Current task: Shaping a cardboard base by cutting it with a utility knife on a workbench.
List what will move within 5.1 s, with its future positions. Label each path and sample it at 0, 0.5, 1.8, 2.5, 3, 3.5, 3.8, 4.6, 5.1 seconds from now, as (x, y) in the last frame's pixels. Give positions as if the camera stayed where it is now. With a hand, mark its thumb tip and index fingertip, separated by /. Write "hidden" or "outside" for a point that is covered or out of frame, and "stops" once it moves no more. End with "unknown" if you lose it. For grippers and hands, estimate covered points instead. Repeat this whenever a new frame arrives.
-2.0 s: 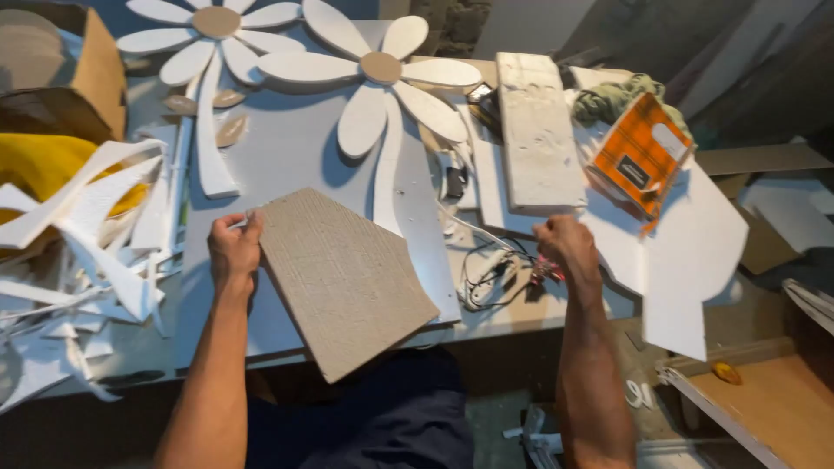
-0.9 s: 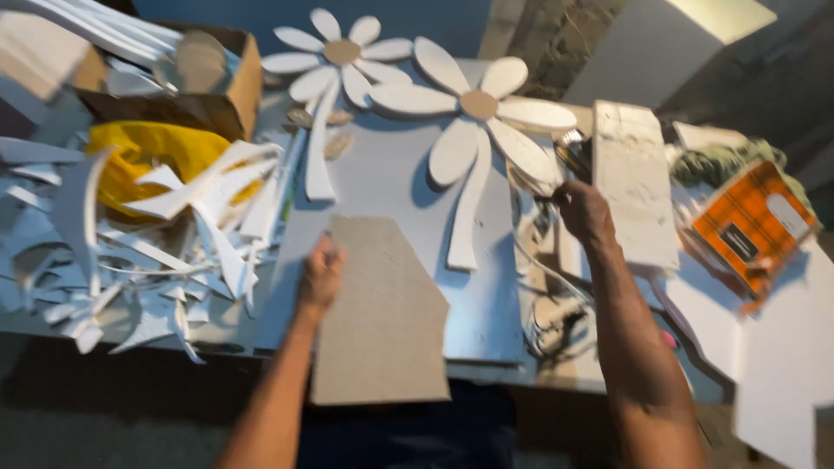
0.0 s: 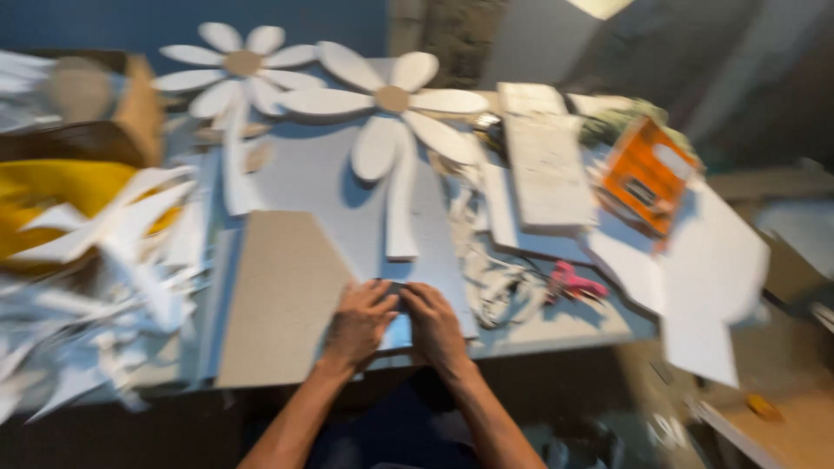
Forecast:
small black sandpaper square: (395, 292) (388, 298) (369, 304) (369, 304) (375, 290) (373, 288) (371, 293) (370, 285) (365, 291)
yellow utility knife: hidden hidden (222, 217) (349, 201) (399, 295) (389, 303) (393, 292) (387, 295) (402, 294)
left hand: (396, 314)/(397, 299) (390, 317)/(387, 302) (210, 220)/(213, 223) (340, 275)/(336, 268) (371, 296)/(366, 293) (359, 300)/(365, 289) (353, 299)/(363, 284) (359, 297)/(360, 267) (361, 301)/(360, 266)
right hand: (409, 306)/(400, 294) (426, 296)/(424, 281) (257, 286)/(236, 259) (341, 214)/(344, 220) (405, 313)/(394, 289) (408, 318)/(385, 301) (411, 313)/(384, 293) (380, 296)/(405, 309) (368, 278)/(389, 293)

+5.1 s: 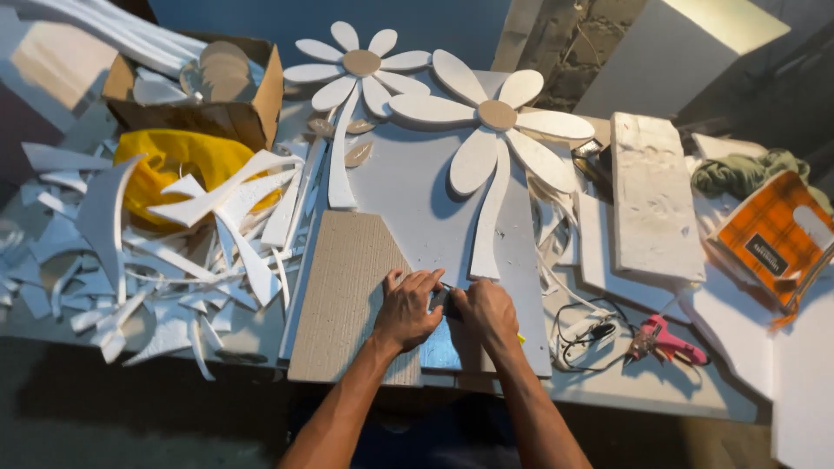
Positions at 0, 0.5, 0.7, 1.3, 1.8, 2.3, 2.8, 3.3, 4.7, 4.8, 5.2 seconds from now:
yellow utility knife: (482, 310) (489, 318) (488, 332) (484, 326) (482, 307) (495, 336) (481, 314) (485, 318) (481, 298) (496, 317) (484, 311)
left hand: (440, 308)/(445, 274) (441, 308)/(446, 270) (441, 303)/(445, 266) (441, 301)/(445, 266) (438, 310)/(444, 269) (436, 311)/(441, 268) (438, 310)/(441, 266) (443, 312)/(449, 267) (437, 312)/(437, 260) stops
right hand: (451, 288)/(467, 306) (461, 318)/(450, 289) (462, 333)/(455, 304) (461, 321)/(456, 297) (466, 296)/(475, 319) (454, 316)/(471, 324) (458, 324)/(446, 295) (455, 325)/(455, 304) (462, 292)/(469, 295) (466, 302)/(461, 295) (459, 316)/(454, 297)

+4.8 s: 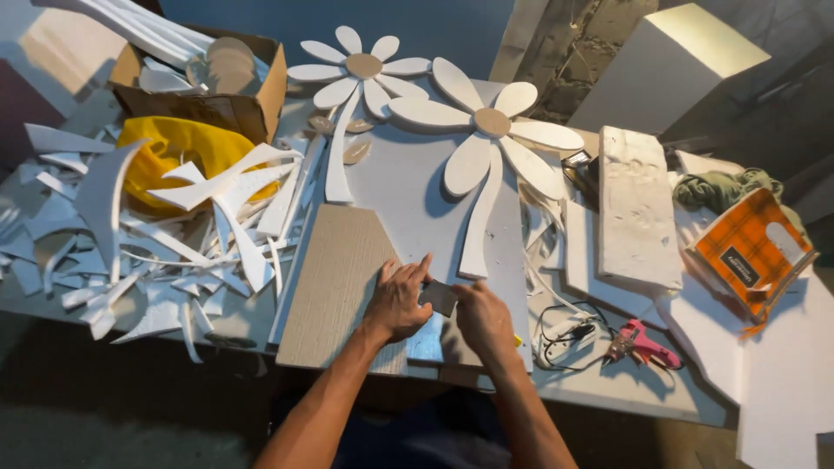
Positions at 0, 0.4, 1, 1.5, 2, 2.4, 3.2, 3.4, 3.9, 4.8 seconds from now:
small black sandpaper square: (439, 298) (433, 298) (440, 298) (439, 297) (439, 299) (435, 273) stops
yellow utility knife: (485, 315) (473, 309) (472, 317) (479, 334) (506, 279) (489, 237) (496, 237) (494, 236) (483, 232) (511, 229)
large six-petal foam flower: (491, 122) (491, 122) (491, 122) (491, 122) (491, 122) (497, 120) (511, 111) (509, 118) (512, 119) (520, 105)
left hand: (427, 306)/(431, 255) (429, 306)/(431, 254) (430, 307)/(431, 255) (428, 309)/(432, 256) (427, 297)/(430, 277) (446, 194)/(432, 203) (465, 174)/(457, 175) (458, 178)/(444, 179) (406, 218)/(394, 206) (426, 199)/(420, 192)
right hand: (456, 299)/(452, 293) (449, 313)/(445, 295) (450, 302)/(456, 322) (446, 314)/(461, 326) (486, 265)/(495, 281) (461, 238)/(488, 242) (475, 237)/(491, 245) (473, 236)/(490, 242) (458, 233)/(476, 238) (485, 234)/(503, 241)

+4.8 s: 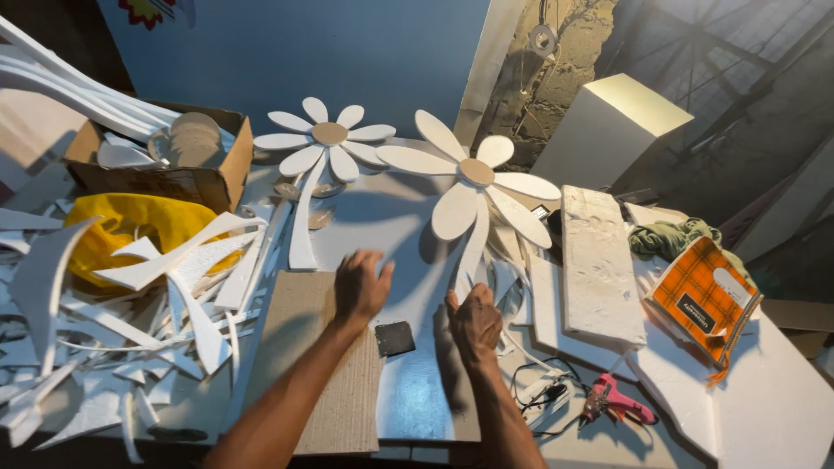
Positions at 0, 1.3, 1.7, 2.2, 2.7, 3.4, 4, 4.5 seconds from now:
yellow utility knife: (474, 290) (470, 312) (496, 287) (472, 268) (457, 252) (446, 254) stops
large six-petal foam flower: (476, 172) (465, 169) (479, 157) (462, 147) (454, 140) (460, 144) (463, 140) (463, 127)
left hand: (389, 265)/(383, 258) (467, 212)/(466, 198) (484, 200)/(477, 186) (467, 194)/(458, 177) (457, 184)/(452, 168) (464, 189)/(458, 173) (467, 184)/(459, 170) (434, 178)/(430, 155)
right hand: (450, 296)/(468, 303) (450, 310)/(468, 323) (475, 287)/(491, 297) (451, 266)/(464, 280) (436, 250)/(455, 268) (430, 251)/(444, 268) (430, 248)/(444, 262) (422, 250)/(442, 263)

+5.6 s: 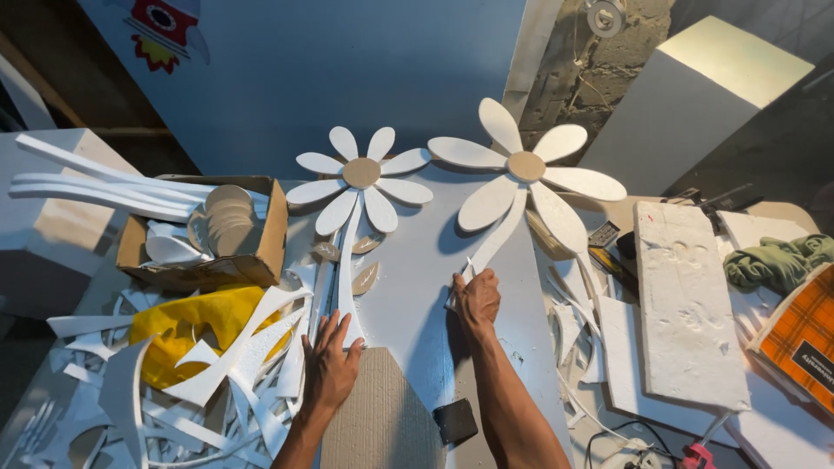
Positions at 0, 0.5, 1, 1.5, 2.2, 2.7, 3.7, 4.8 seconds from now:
brown textured cardboard piece: (374, 417) (374, 417) (374, 417) (374, 417) (374, 417) (374, 417) (410, 417) (484, 380)
yellow utility knife: (473, 274) (502, 292) (495, 294) (501, 304) (503, 303) (511, 314) (524, 367) (482, 449)
large six-petal foam flower: (525, 167) (528, 170) (499, 170) (500, 164) (503, 168) (505, 171) (507, 163) (507, 163)
left hand: (360, 343)/(350, 315) (369, 360)/(359, 331) (381, 360)/(370, 331) (486, 206)/(492, 184) (523, 199)/(518, 174) (517, 188)/(510, 161) (398, 413)/(339, 379) (400, 390)/(399, 387)
right hand: (457, 273)/(479, 280) (483, 294)/(505, 298) (474, 299)/(497, 306) (484, 302)/(496, 312) (489, 304)/(496, 318) (497, 311)/(497, 315) (515, 390)/(521, 373) (463, 453)/(459, 427)

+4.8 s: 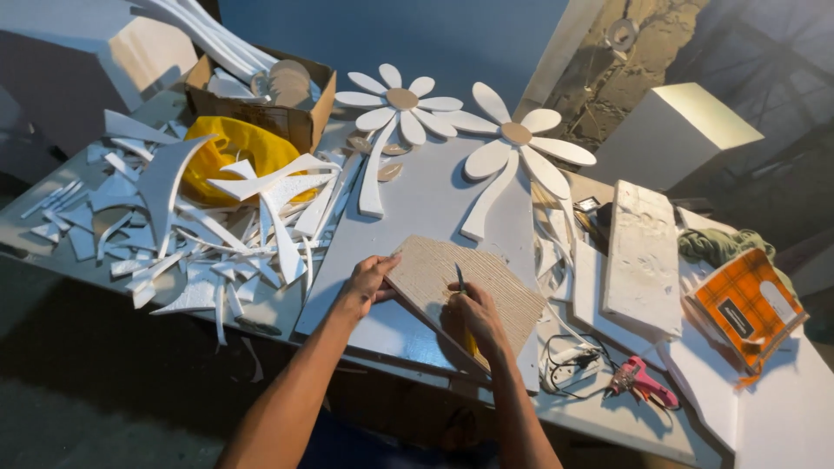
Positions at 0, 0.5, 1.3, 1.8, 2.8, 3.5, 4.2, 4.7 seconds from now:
brown textured cardboard piece: (463, 297) (465, 297) (476, 288) (477, 287) (486, 284) (489, 279) (486, 282) (479, 287)
yellow utility knife: (465, 306) (449, 259) (408, 256) (405, 258) (404, 255) (408, 266) (408, 270) (414, 279)
left hand: (404, 252)/(397, 263) (400, 265)/(396, 266) (392, 263)/(391, 265) (392, 266)/(393, 269) (395, 264)/(396, 262) (393, 267)/(395, 261) (396, 263)/(395, 262) (402, 273)/(391, 264)
right hand: (451, 302)/(448, 291) (445, 262)/(446, 251) (411, 266)/(410, 263) (408, 269)/(412, 269) (411, 263)/(411, 273) (420, 273)/(429, 290) (412, 274)/(422, 291) (421, 291)/(420, 291)

